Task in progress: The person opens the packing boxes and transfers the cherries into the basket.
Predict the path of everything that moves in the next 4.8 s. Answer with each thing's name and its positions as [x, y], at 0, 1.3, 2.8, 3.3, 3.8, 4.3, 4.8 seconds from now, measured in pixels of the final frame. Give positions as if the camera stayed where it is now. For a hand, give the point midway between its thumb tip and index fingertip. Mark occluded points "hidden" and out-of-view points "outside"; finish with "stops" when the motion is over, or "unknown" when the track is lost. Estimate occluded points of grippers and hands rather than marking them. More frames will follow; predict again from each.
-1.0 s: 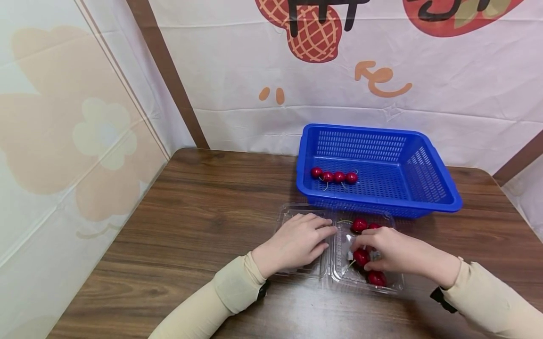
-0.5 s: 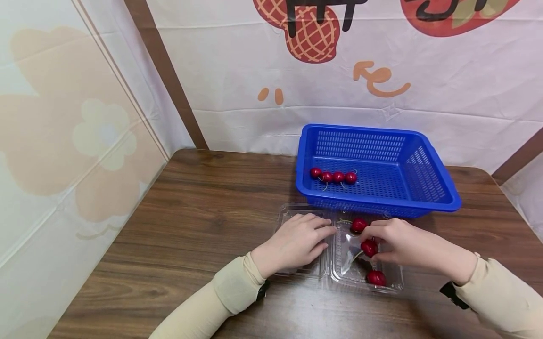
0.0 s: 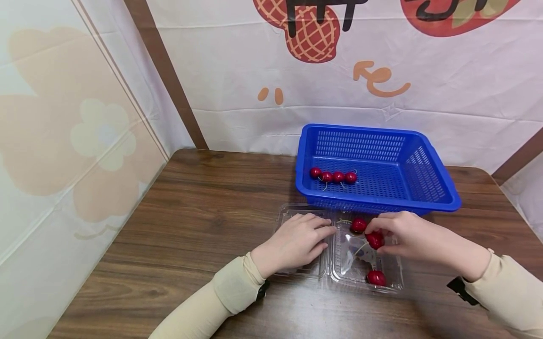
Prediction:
red cherry with stem: [375, 240] [385, 214] [378, 176] [369, 170] [363, 165] [360, 162] [358, 161]
right hand: [359, 243] [369, 219] [363, 181] [355, 176] [349, 169] [347, 166] [344, 163]

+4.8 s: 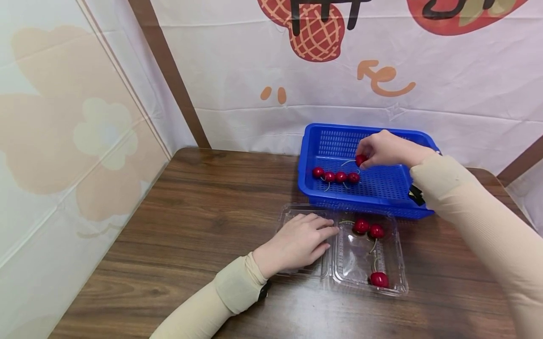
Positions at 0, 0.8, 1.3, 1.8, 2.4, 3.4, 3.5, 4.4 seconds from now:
red cherry with stem: [361, 161] [366, 162] [366, 164] [365, 169] [365, 173] [365, 177] stops
right hand: [348, 164] [353, 165] [354, 166] [354, 171] [354, 175] stops

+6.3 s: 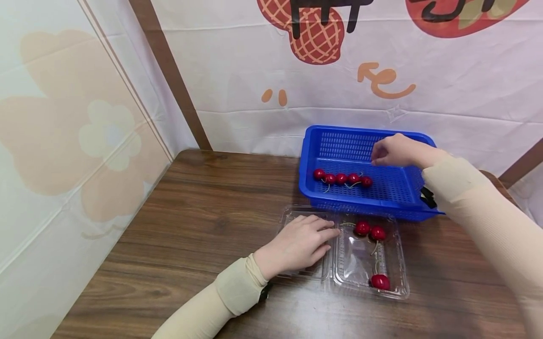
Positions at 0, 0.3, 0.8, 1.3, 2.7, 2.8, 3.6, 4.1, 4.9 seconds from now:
right hand: [362, 164] [363, 165] [363, 173] [361, 184] [356, 225] [356, 228] [352, 229] [349, 231] [345, 237]

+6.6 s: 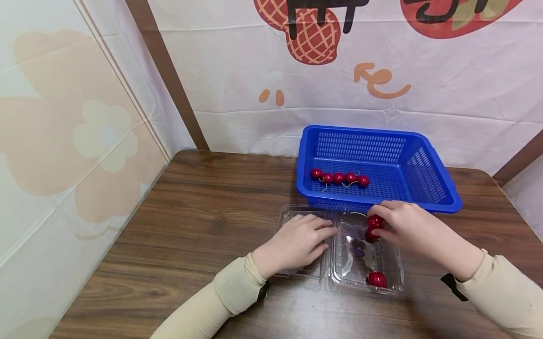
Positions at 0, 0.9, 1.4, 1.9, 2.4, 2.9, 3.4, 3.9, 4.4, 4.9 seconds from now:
red cherry with stem: [375, 222] [387, 204] [389, 189] [389, 177] [385, 170] [382, 165] [382, 161] [380, 159] [377, 159] [373, 161]
right hand: [355, 226] [367, 209] [370, 194] [372, 183] [369, 176] [367, 171] [367, 167] [363, 165] [362, 165] [359, 164]

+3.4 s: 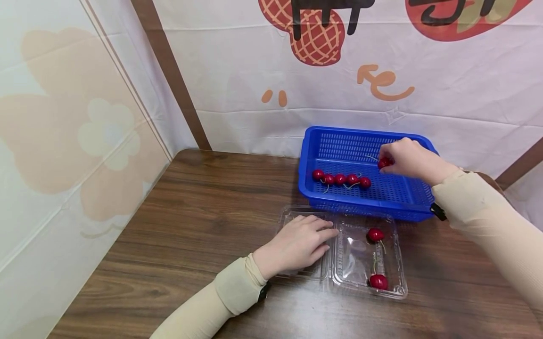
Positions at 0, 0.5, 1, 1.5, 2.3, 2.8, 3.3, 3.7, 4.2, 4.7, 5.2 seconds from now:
red cherry with stem: [385, 163] [383, 161] [379, 161] [376, 162] [374, 170] [374, 176] [374, 178] [374, 181] stops
right hand: [369, 169] [366, 167] [365, 167] [361, 166] [359, 172] [361, 177] [362, 180] [362, 183] [361, 184] [362, 183] [362, 176]

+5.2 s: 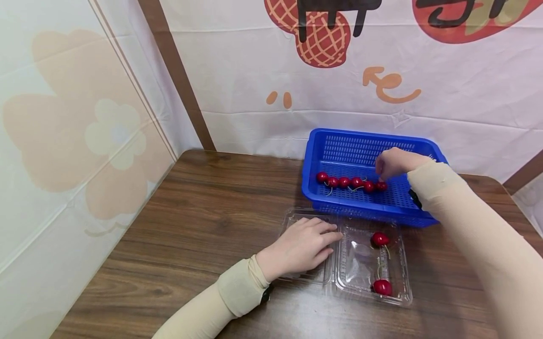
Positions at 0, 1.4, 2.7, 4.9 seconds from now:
right hand: [367, 178] [372, 172] [381, 194] [365, 238]

